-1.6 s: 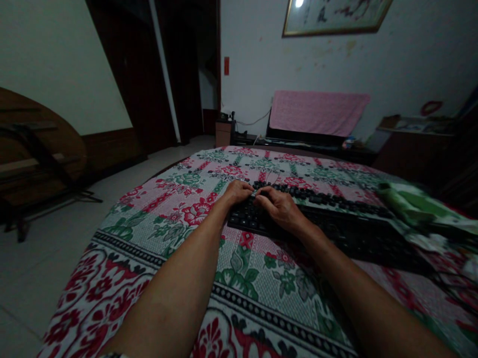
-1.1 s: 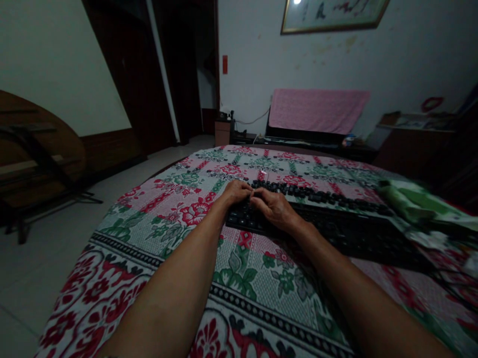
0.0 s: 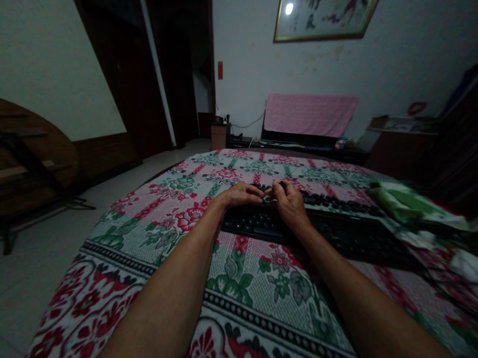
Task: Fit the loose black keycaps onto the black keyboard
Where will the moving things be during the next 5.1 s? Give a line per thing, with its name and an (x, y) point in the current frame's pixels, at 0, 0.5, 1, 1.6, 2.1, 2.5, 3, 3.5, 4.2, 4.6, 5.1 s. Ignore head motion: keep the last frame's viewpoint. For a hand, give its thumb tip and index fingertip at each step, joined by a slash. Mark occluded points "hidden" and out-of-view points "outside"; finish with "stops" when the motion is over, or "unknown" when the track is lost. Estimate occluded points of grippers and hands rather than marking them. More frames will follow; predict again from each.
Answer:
small black-handled prying tool: (275, 194) (278, 187) (284, 189) (283, 190) (282, 191) (283, 191) (282, 191) (283, 191) (284, 189) (285, 195) (293, 206)
black keycap: (265, 198) (258, 194) (245, 189) (244, 189) (244, 189) (244, 189) (244, 189) (246, 187) (239, 191) stops
left hand: (262, 202)/(266, 198) (256, 198)/(259, 196) (244, 190)/(247, 187) (242, 190)/(245, 189) (241, 197)/(241, 193) (242, 196)/(241, 193) (242, 196)/(242, 191) (245, 191)/(243, 185) (242, 190)/(239, 187) (236, 198)/(237, 195) (238, 206)/(242, 200)
right hand: (275, 183)/(272, 187) (279, 180)/(276, 181) (280, 185)/(277, 189) (278, 187)/(275, 190) (278, 187)/(274, 191) (277, 187)/(275, 191) (278, 187)/(275, 192) (278, 187)/(274, 192) (278, 186)/(275, 189) (280, 190)/(277, 193) (288, 200)/(284, 200)

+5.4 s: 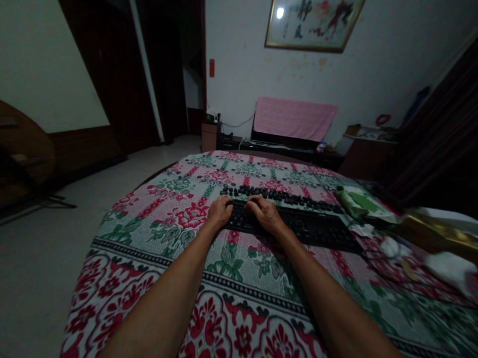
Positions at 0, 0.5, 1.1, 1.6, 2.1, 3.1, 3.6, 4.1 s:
small black-handled prying tool: (252, 201) (246, 200) (249, 201) (249, 201) (247, 201) (260, 193) (259, 196) (266, 194)
black keycap: hidden hidden hidden hidden hidden (239, 201) (250, 206) (237, 193)
left hand: (230, 205)/(233, 200) (231, 205)/(233, 200) (231, 205)/(235, 200) (231, 205)/(235, 200) (231, 205)/(235, 201) (238, 205)/(240, 196) (248, 210)/(251, 208) (235, 197)/(239, 193)
right hand: (250, 202)/(246, 202) (245, 204)/(242, 204) (250, 201)/(247, 202) (248, 202)/(245, 203) (246, 204)/(243, 205) (259, 191)/(257, 194) (257, 194)/(254, 196) (265, 191)/(262, 193)

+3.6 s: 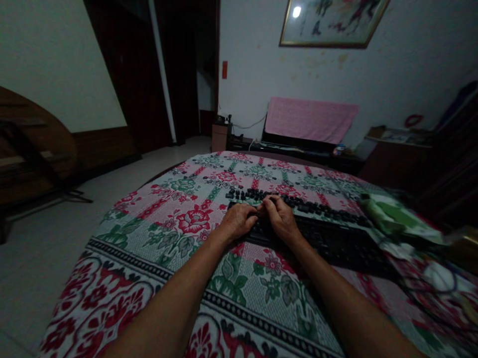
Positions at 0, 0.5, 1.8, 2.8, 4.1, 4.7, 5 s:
small black-handled prying tool: (269, 202) (277, 200) (277, 200) (280, 199) (256, 206) (254, 205) (250, 207)
black keycap: (258, 213) (244, 197) (250, 196) (239, 195) hidden hidden hidden
left hand: (256, 218)/(259, 215) (242, 202)/(246, 197) (250, 196)/(248, 196) (238, 199)/(237, 200) (243, 211)/(248, 205) stops
right hand: (267, 200)/(263, 201) (276, 197)/(273, 199) (273, 199)/(269, 201) (277, 196)/(272, 199) (256, 208)/(252, 206) (253, 207)/(249, 206) (251, 209)/(247, 209)

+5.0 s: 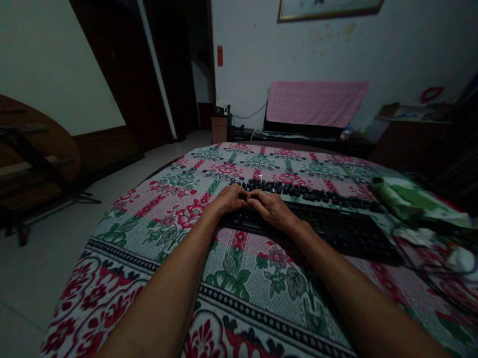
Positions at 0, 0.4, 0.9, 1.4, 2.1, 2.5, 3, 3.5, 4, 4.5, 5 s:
small black-handled prying tool: (250, 198) (259, 195) (274, 189) (262, 196) (283, 188) (283, 189) (283, 189) (276, 191) (261, 196) (259, 197) (264, 195)
black keycap: hidden (250, 199) (262, 199) (256, 200) (255, 188) (259, 188) (250, 185) hidden hidden hidden hidden
left hand: (248, 203)/(249, 200) (245, 204)/(249, 196) (259, 205)/(264, 200) (256, 205)/(256, 207) (253, 193)/(256, 186) (255, 194)/(259, 188) (247, 185)/(250, 183) (252, 197)/(253, 193) stops
right hand: (251, 201)/(247, 201) (262, 191)/(259, 192) (273, 184)/(270, 186) (261, 199)/(257, 197) (279, 186)/(275, 188) (279, 187)/(275, 189) (278, 186)/(275, 188) (274, 188)/(270, 191) (262, 197)/(257, 199) (259, 199)/(255, 200) (265, 192)/(263, 195)

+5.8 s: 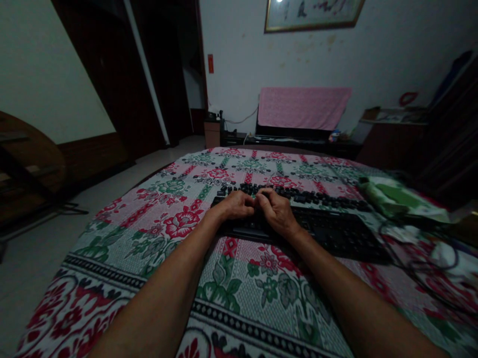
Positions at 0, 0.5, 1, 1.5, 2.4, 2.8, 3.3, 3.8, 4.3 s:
small black-handled prying tool: (261, 196) (277, 189) (279, 191) (280, 189) (281, 188) (267, 195) (260, 201) (254, 203) (273, 196)
black keycap: (255, 206) (248, 195) (253, 193) (254, 193) (252, 195) hidden hidden hidden hidden
left hand: (253, 211)/(256, 213) (247, 200)/(248, 195) (252, 197)/(253, 191) (251, 197)/(253, 190) (250, 196)/(247, 203) (248, 205)/(253, 203) (248, 209)/(253, 206) (249, 209)/(252, 206) (248, 209)/(253, 202)
right hand: (260, 195)/(257, 196) (274, 185)/(271, 188) (276, 185)/(273, 189) (277, 185)/(273, 189) (275, 184)/(271, 189) (265, 194)/(262, 198) (259, 203)/(256, 204) (253, 207)/(249, 206) (272, 193)/(269, 195)

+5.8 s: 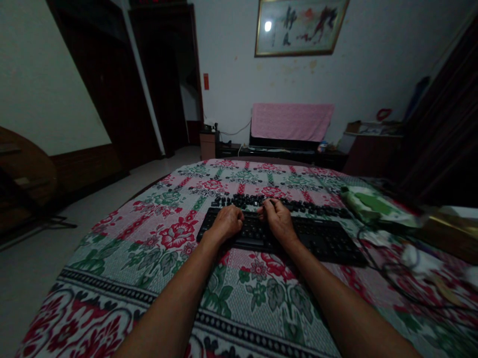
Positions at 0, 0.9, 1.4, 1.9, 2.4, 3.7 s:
small black-handled prying tool: (269, 205) (272, 204) (275, 201) (260, 210) (256, 213) (269, 206)
black keycap: (243, 214) (255, 203) hidden hidden hidden hidden
left hand: (237, 221)/(243, 221) (249, 206)/(256, 201) (240, 210)/(242, 208) (241, 212)/(242, 211) (241, 213)/(243, 211) (254, 222)/(264, 214)
right hand: (265, 200)/(263, 204) (269, 199)/(266, 202) (272, 195)/(269, 199) (259, 211)/(256, 213) (255, 214)/(252, 215) (267, 203)/(265, 206)

